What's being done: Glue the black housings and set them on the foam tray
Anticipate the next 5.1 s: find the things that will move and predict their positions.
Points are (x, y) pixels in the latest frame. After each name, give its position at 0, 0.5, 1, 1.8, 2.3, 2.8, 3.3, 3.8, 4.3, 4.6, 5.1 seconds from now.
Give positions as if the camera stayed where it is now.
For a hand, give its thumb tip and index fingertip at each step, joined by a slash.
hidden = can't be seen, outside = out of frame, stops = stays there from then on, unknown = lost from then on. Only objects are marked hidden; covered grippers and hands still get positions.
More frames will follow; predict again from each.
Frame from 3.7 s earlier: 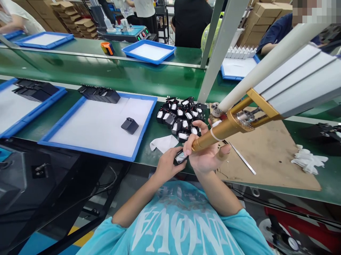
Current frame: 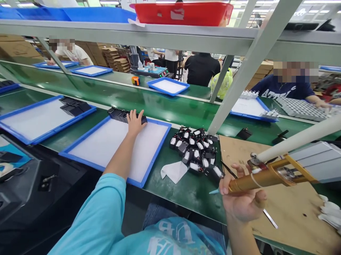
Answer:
gold glue dispenser: (266, 177) (266, 176) (267, 177) (254, 166) (251, 166) (250, 169) (244, 170) (250, 167) (264, 175) (266, 176) (266, 178)
black housing: (174, 142) (172, 138) (179, 183) (185, 187) (185, 191) (185, 191) (189, 192) (186, 188) (190, 185) (190, 192) (188, 189)
left hand: (146, 122)/(142, 110) (174, 147)/(176, 130) (181, 196)/(182, 167) (186, 194)/(183, 183) (186, 198)/(182, 185) (186, 198)/(182, 185) (194, 197)/(189, 182) (189, 196)/(187, 182) (190, 187)/(196, 178) (193, 189)/(197, 179) (193, 193)/(199, 180)
right hand: (266, 191)/(247, 166) (267, 192)/(243, 170) (268, 193)/(244, 172) (244, 185)/(232, 168) (236, 182)/(224, 165) (242, 185)/(227, 167) (235, 186)/(218, 170) (249, 185)/(231, 167) (266, 193)/(243, 175) (268, 193)/(246, 174) (270, 195)/(248, 177)

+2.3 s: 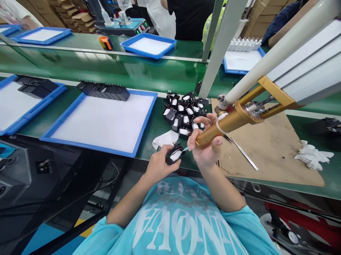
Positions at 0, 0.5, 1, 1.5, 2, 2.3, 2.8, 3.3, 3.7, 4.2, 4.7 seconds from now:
gold glue dispenser: (235, 118) (234, 121) (227, 121) (235, 118) (250, 125) (252, 126) (252, 128) (256, 132) (251, 131) (254, 141) (261, 138)
black housing: (175, 154) (174, 155) (179, 155) (177, 152) (179, 149) (179, 154) (178, 153) (149, 126) (128, 92) (126, 93) (124, 94)
black housing: hidden hidden (176, 76) (176, 76) (176, 76) (176, 76) (176, 76) (176, 76) (176, 76) (176, 76) (164, 50)
left hand: (178, 160)/(173, 150) (178, 160)/(173, 150) (184, 158)/(179, 147) (180, 159)/(178, 148) (181, 151)/(186, 142) (183, 153)/(187, 143) (184, 155)/(189, 144) (154, 126)/(152, 115) (135, 95)/(133, 89) (146, 82)/(138, 71) (167, 85)/(159, 74)
right hand: (218, 136)/(208, 122) (224, 138)/(210, 124) (216, 140)/(200, 128) (232, 138)/(214, 122) (249, 143)/(228, 129) (251, 142)/(232, 128) (253, 144)/(234, 131) (255, 147)/(234, 129) (251, 146)/(232, 129) (257, 158)/(225, 132) (268, 152)/(232, 130)

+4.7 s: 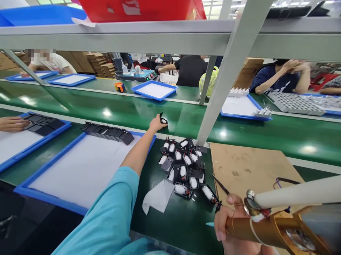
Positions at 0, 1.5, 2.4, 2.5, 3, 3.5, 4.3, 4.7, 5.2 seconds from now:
gold glue dispenser: (277, 230) (269, 234) (238, 226) (240, 225) (240, 227) (233, 235) (250, 230) (259, 228) (260, 227)
black housing: (163, 120) (157, 241) (163, 244) (163, 246) (163, 249) (169, 250) (164, 247) (170, 250) (170, 245)
left hand: (168, 125)/(161, 115) (165, 242)/(169, 204) (171, 232)/(169, 217) (171, 235)/(169, 219) (173, 238)/(169, 221) (179, 233)/(177, 214) (171, 223)/(174, 205) (178, 227)/(180, 214) (181, 227)/(183, 210)
right hand: outside/(237, 204) outside/(243, 221) outside/(206, 209) (222, 254)/(207, 208) outside/(209, 207) outside/(201, 221) outside/(220, 220) outside/(232, 220) outside/(233, 221)

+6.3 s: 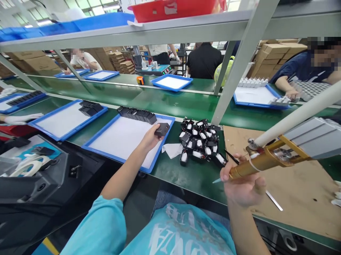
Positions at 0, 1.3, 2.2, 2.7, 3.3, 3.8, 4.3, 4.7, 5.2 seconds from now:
gold glue dispenser: (262, 160) (268, 161) (267, 159) (271, 159) (275, 160) stops
black housing: (162, 130) (155, 118) stops
black housing: hidden (184, 135) (182, 133) (178, 159) (182, 172) (182, 169) (181, 168) (182, 170) (182, 173)
left hand: (161, 123)/(163, 125) (156, 116)/(152, 118) (182, 142)/(184, 128) (176, 170)/(173, 149) (186, 182)/(181, 161) (185, 178)/(184, 161) (185, 179)/(184, 161) (187, 185)/(182, 158) (182, 182)/(185, 167)
right hand: (262, 176)/(246, 159) (269, 176)/(254, 161) (266, 174)/(253, 161) (268, 176)/(253, 159) (269, 177)/(252, 159) (273, 179)/(252, 160) (272, 178)/(254, 157) stops

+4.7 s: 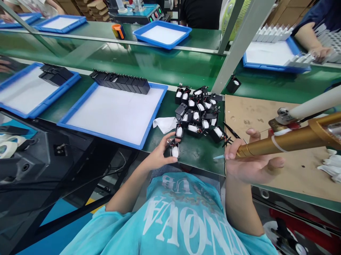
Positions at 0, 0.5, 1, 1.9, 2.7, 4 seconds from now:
gold glue dispenser: (301, 138) (300, 135) (269, 126) (263, 125) (259, 124) (276, 127)
black housing: (173, 149) (173, 153) (172, 152) (175, 157) (180, 156) (182, 151)
left hand: (180, 160)/(176, 134) (176, 158)/(179, 143) (178, 156)/(174, 146) (181, 160)/(178, 149) (184, 159)/(184, 147) (183, 155)/(188, 151)
right hand: (284, 157)/(264, 134) (283, 156)/(263, 133) (242, 149)/(229, 130) (235, 150)/(223, 120) (235, 148)/(215, 125) (265, 145)/(243, 128)

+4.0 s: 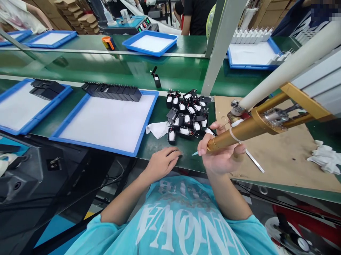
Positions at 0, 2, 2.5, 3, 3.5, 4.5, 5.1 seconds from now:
gold glue dispenser: (251, 126) (267, 136) (280, 141) (272, 136) (264, 137) (245, 134) (242, 135)
black housing: (175, 155) (140, 97) stops
black housing: (157, 80) (135, 54) (165, 162) (171, 163) (172, 167) (172, 170) (172, 176)
left hand: (177, 159)/(182, 154) (140, 67)/(133, 59) (171, 162)/(174, 147) (181, 152)/(181, 141) (184, 166)/(183, 147) (181, 167)/(180, 156) (181, 169)/(174, 161)
right hand: (245, 144)/(224, 129) (261, 150)/(243, 132) (269, 161)/(248, 141) (263, 162)/(247, 142) (255, 158)/(239, 140) (233, 156)/(219, 139) (220, 158)/(212, 140)

